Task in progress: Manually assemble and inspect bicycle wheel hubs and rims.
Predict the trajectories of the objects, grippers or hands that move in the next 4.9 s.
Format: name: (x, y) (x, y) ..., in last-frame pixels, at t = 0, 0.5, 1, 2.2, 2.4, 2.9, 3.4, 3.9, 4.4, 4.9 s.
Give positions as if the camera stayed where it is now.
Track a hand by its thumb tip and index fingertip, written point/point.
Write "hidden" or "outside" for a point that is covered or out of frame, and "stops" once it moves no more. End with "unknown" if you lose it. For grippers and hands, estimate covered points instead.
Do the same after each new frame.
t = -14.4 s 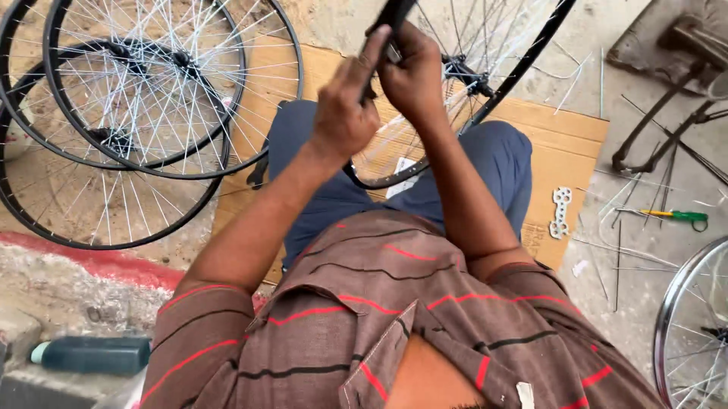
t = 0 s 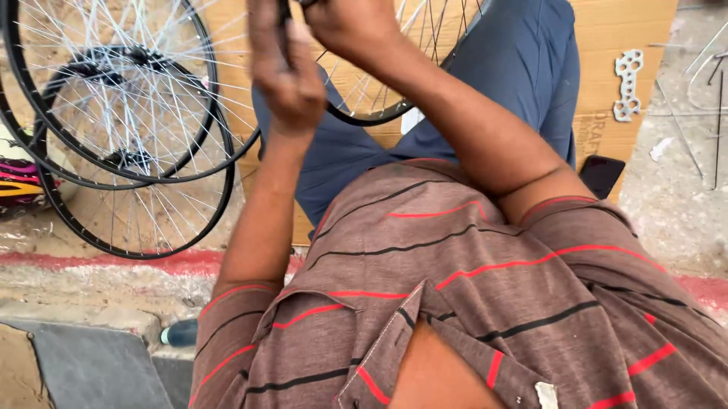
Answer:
black-rimmed spoked bicycle wheel: (381, 28) (377, 0) (384, 25) (379, 26) (393, 5) outside (391, 14) (382, 18) (380, 15) outside
small round metal spoke wrench: hidden hidden (279, 2) (301, 3) (304, 3) outside outside (269, 9) outside outside
left hand: (296, 31)/outside (293, 56)/outside (279, 61)/(251, 2) (283, 54)/outside (290, 55)/outside (284, 54)/outside (283, 59)/(259, 2) (272, 70)/(246, 19) (283, 58)/outside (300, 55)/outside

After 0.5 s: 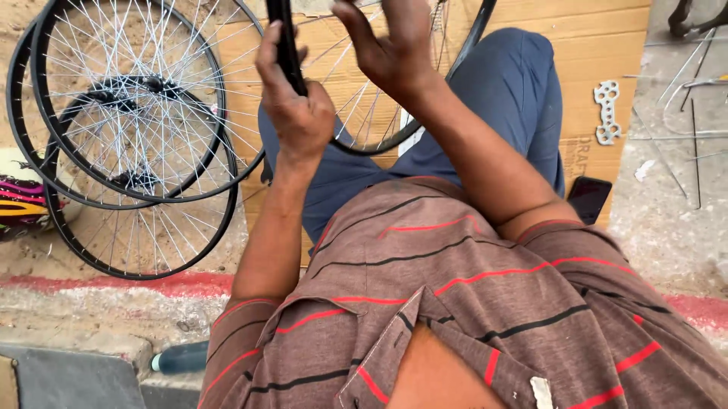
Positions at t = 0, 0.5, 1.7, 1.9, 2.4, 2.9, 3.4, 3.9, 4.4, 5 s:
black-rimmed spoked bicycle wheel: (381, 34) (387, 56) (383, 57) (395, 39) (394, 29) (394, 46) (385, 49) (384, 47) (396, 1) outside
small round metal spoke wrench: hidden (294, 33) (313, 34) (315, 35) (299, 24) (302, 23) (284, 39) (295, 23) (337, 27) (341, 29)
left hand: (303, 80)/(277, 28) (290, 84)/(269, 32) (294, 79)/(272, 30) (300, 79)/(281, 30) (295, 78)/(274, 24) (293, 82)/(276, 32) (282, 92)/(263, 46) (294, 82)/(271, 23) (311, 79)/(285, 14) (319, 91)/(289, 26)
right hand: (339, 13)/outside (306, 43)/(307, 31) unknown

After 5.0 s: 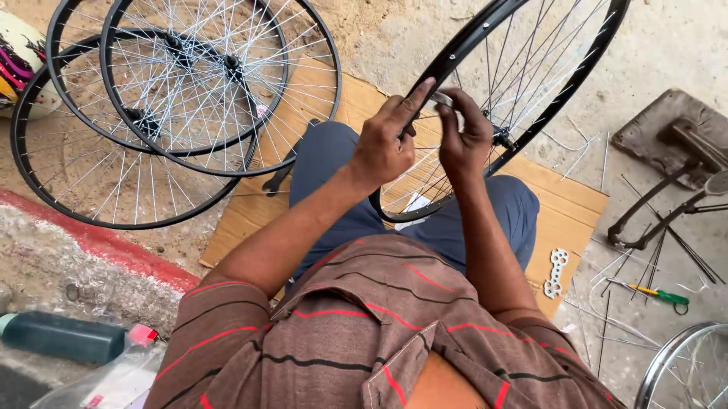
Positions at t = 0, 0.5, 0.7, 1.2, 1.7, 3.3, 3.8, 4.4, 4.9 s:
black-rimmed spoked bicycle wheel: (500, 102) (491, 104) (489, 101) (488, 92) (484, 86) (475, 129) (469, 123) (488, 120) (495, 107)
small round metal spoke wrench: (441, 99) (436, 92) (438, 93) (430, 100) (429, 99) hidden (401, 85) (416, 86) (419, 92)
left hand: (402, 128)/(428, 75) (401, 126)/(423, 74) (402, 126)/(422, 72) (396, 129)/(416, 77) (393, 131)/(410, 81) (384, 117)/(403, 70) (376, 109)/(400, 68) (383, 116)/(407, 68) (388, 123)/(416, 74)
right hand: (445, 100)/(448, 87) (429, 105)/(441, 83) (419, 97)/(431, 75) (430, 105)/(433, 91) (431, 103)/(423, 87) unknown

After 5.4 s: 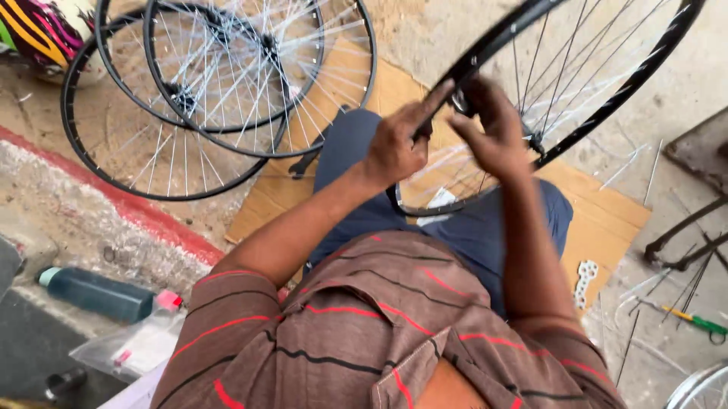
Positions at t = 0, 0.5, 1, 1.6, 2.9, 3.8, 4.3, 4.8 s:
black-rimmed spoked bicycle wheel: (540, 97) (548, 100) (536, 93) (534, 97) (493, 148) (498, 127) (509, 158) (492, 144)
small round metal spoke wrench: (460, 101) (488, 108) (502, 81) (486, 115) (478, 122) (469, 102) hidden hidden
left hand: (425, 123)/(450, 78) (448, 127)/(492, 81) (431, 138)/(455, 92) (429, 152)/(457, 100) (433, 155)/(463, 113) (421, 134)/(455, 97) (416, 130)/(444, 93) (425, 127)/(427, 85)
right hand: (452, 118)/(469, 82) (484, 113)/(492, 92) (509, 88)/(512, 90) (488, 126)/(493, 114) (469, 123)/(471, 117) (465, 106)/(470, 83) unknown

